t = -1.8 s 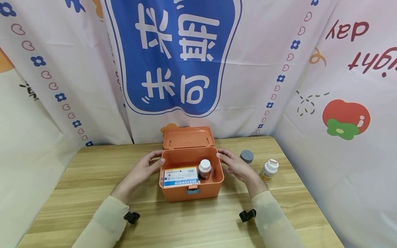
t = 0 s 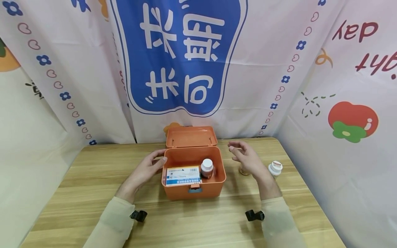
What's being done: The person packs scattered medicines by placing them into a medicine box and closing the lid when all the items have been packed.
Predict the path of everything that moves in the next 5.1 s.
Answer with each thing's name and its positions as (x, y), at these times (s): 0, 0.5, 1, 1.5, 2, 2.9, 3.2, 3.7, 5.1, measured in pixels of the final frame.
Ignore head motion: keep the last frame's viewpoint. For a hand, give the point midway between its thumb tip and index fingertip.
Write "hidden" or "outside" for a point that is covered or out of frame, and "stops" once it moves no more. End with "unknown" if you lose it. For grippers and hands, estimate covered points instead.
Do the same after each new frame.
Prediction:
gray-capped medicine bottle: (244, 169) (244, 169) (244, 169) (244, 169) (246, 163) (238, 161) (238, 156) (238, 148) (223, 154)
right hand: (224, 145) (240, 138) (249, 138) (243, 145) (239, 152) (233, 152) (233, 148) (235, 141) (221, 147)

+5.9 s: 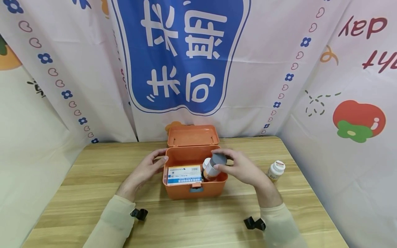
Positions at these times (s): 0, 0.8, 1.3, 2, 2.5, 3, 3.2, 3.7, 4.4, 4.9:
right hand: (207, 160) (202, 169) (203, 171) (208, 159) (220, 152) (232, 149) (239, 147) (251, 147) (258, 150) (263, 156)

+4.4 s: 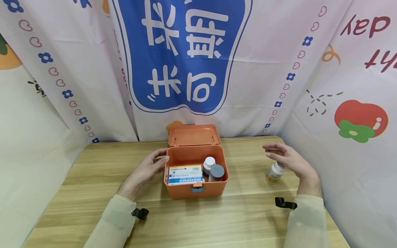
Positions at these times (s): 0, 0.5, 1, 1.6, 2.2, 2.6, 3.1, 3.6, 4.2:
white medicine bottle with yellow label: (275, 172) (275, 172) (276, 172) (272, 170) (264, 164) (258, 159) (250, 153) (238, 148) (222, 145)
right hand: (259, 150) (264, 156) (269, 163) (268, 165) (260, 160) (255, 155) (247, 149) (236, 145) (218, 144)

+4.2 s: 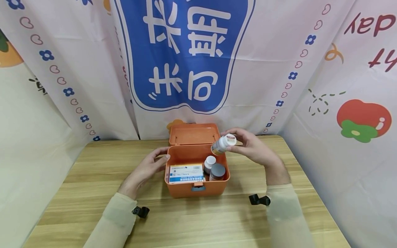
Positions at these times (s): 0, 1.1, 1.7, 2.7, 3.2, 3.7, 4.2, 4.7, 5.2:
white medicine bottle with yellow label: (224, 145) (205, 152) (202, 156) (201, 158) (200, 157) (198, 160) stops
right hand: (220, 143) (200, 151) (198, 156) (197, 156) (196, 158) (196, 156) (204, 143) (216, 139) (216, 141)

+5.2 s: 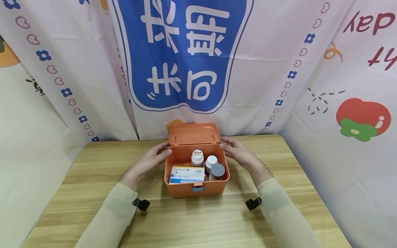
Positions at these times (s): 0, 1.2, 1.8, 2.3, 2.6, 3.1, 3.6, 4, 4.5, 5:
orange medicine box with hinged lid: (196, 166) (196, 164) (196, 160) (197, 161) (197, 161) (197, 161) (197, 161) (196, 155) (197, 151) (196, 151)
left hand: (165, 145) (165, 145) (163, 142) (161, 140) (161, 136) (159, 129) (159, 128) (161, 125) (160, 121) (158, 123)
right hand: (215, 141) (215, 140) (216, 138) (215, 137) (215, 132) (217, 126) (219, 124) (219, 120) stops

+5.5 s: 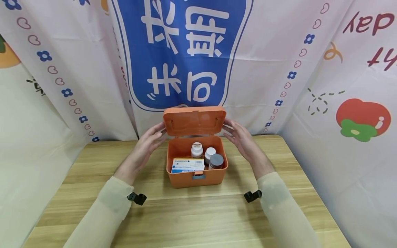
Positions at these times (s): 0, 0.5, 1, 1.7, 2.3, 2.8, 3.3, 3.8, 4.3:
left hand: (158, 127) (158, 129) (159, 131) (159, 132) (161, 137) (164, 140) (163, 142) (163, 143) unknown
right hand: (221, 121) (219, 126) (220, 127) (220, 129) (218, 133) (216, 137) (219, 136) (214, 140) unknown

